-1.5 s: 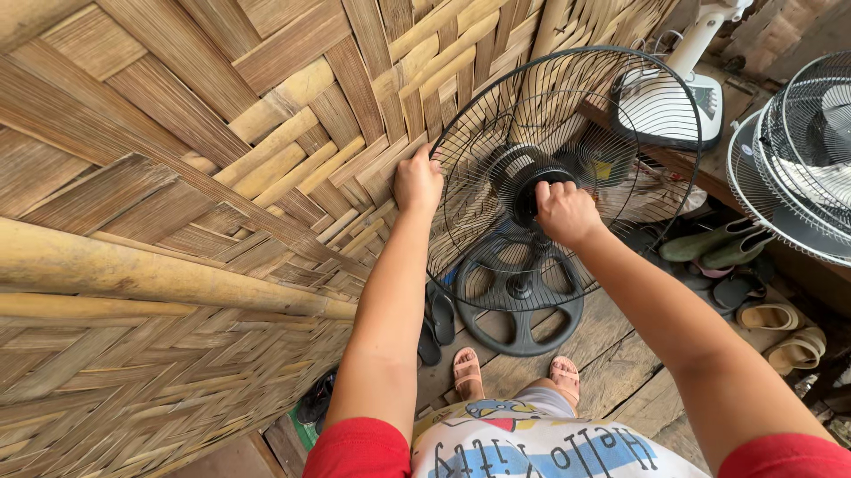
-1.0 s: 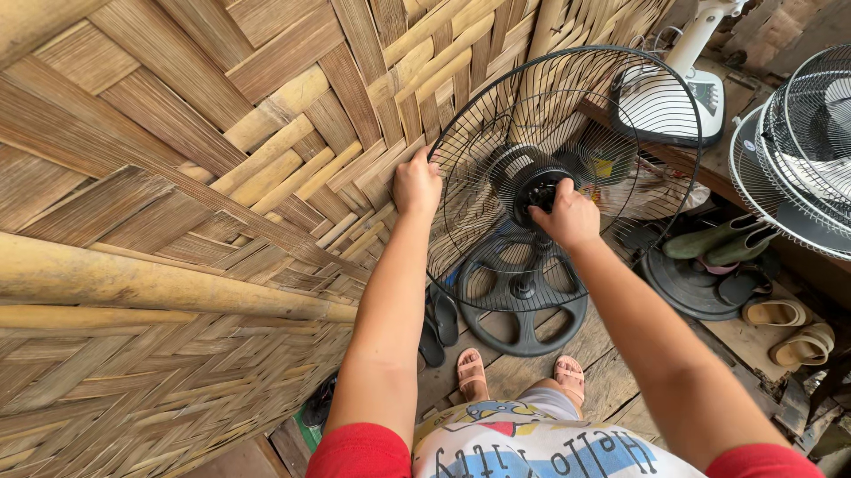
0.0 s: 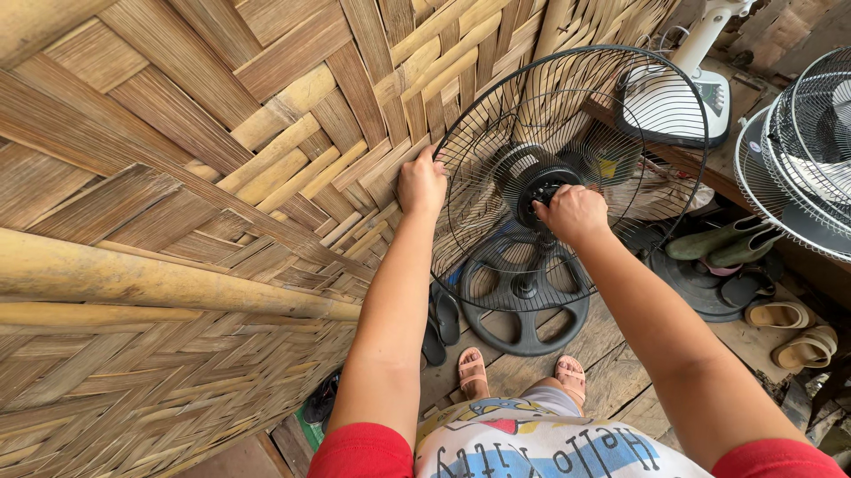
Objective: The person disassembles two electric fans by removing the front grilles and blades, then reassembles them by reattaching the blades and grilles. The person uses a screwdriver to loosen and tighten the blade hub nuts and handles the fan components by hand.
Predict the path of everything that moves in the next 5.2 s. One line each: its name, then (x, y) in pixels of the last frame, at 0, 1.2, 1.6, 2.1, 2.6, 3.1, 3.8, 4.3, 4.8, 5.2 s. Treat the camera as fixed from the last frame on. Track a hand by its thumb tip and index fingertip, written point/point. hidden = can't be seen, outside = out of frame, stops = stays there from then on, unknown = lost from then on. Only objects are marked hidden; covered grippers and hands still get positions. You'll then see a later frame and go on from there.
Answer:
black wire rear fan grille: (565, 174) (555, 170) (543, 171) (537, 174) (497, 185) stops
left hand: (439, 164)/(441, 152) (428, 190)/(424, 174) (427, 188)/(421, 174) (431, 181)/(429, 173) (528, 196)/(495, 157) (626, 264)/(624, 238) (783, 477)/(778, 471) outside outside outside
right hand: (534, 204)/(575, 199) (538, 202)/(563, 206) (602, 135)/(623, 112) (667, 99)/(679, 63) (639, 164)/(661, 106) (660, 265)/(679, 241) outside/(817, 477) outside outside outside

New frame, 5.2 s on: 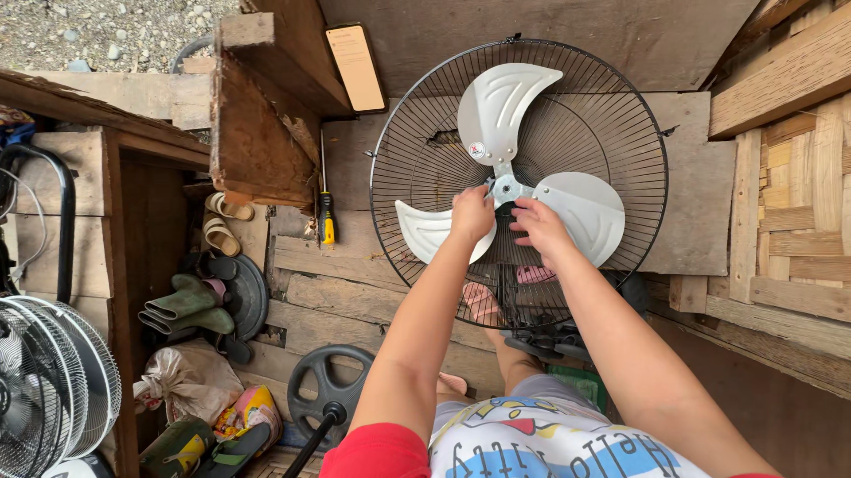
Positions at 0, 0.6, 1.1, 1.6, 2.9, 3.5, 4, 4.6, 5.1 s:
silver three-wing fan blade: (505, 189) (497, 167) (451, 182) (413, 225) (318, 393) (361, 303) (392, 264) (371, 295) (296, 464)
yellow and black screwdriver: (326, 212) (326, 212) (326, 212) (326, 212) (326, 212) (420, 179) (493, 152) (367, 236) (239, 354)
left hand: (491, 197)/(487, 188) (491, 171)/(481, 169) (442, 181)/(436, 186) (411, 210)/(410, 223) (325, 384)/(323, 382) (360, 310)/(359, 312) (390, 272)/(384, 275) (375, 298)/(371, 301) (298, 469)/(303, 466)
right hand: (520, 215)/(518, 204) (509, 177)/(507, 169) (537, 150)/(535, 149) (472, 193)/(491, 189) (311, 356)/(290, 344) (443, 223)/(428, 206) (486, 196)/(460, 175) (330, 314)/(309, 301) outside

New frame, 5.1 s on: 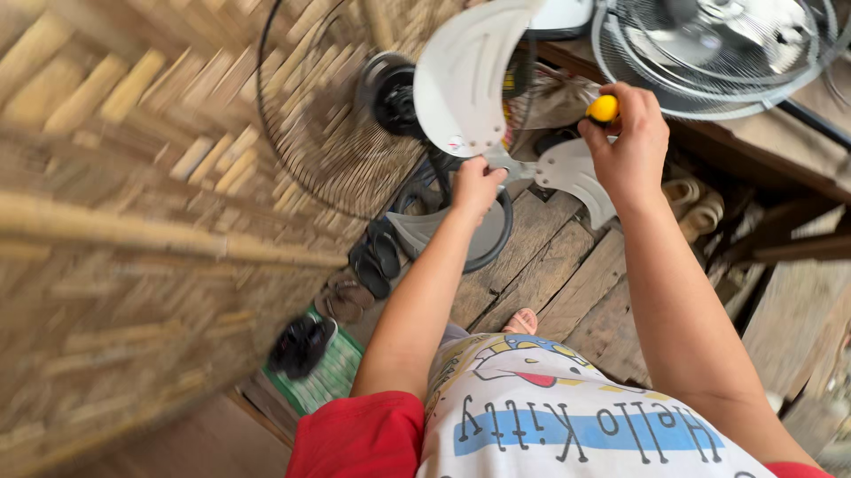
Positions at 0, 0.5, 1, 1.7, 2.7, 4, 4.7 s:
silver three-wing fan blade: (499, 167) (401, 154) (401, 124) (406, 127) (392, 161) (390, 139) (392, 138)
yellow and black screwdriver: (601, 113) (472, 77) (427, 29) (431, 22) (434, 106) stops
left hand: (504, 174)/(496, 175) (407, 161)/(405, 161) (407, 130)/(405, 117) (419, 131)/(415, 119) (395, 164)/(387, 172) (396, 147)/(389, 149) (398, 145)/(392, 149)
right hand: (581, 127)/(604, 94) (434, 89)/(446, 51) (401, 31)/outside (419, 15)/outside (400, 100)/(408, 104) (407, 107)/(404, 111) (409, 104)/(407, 106)

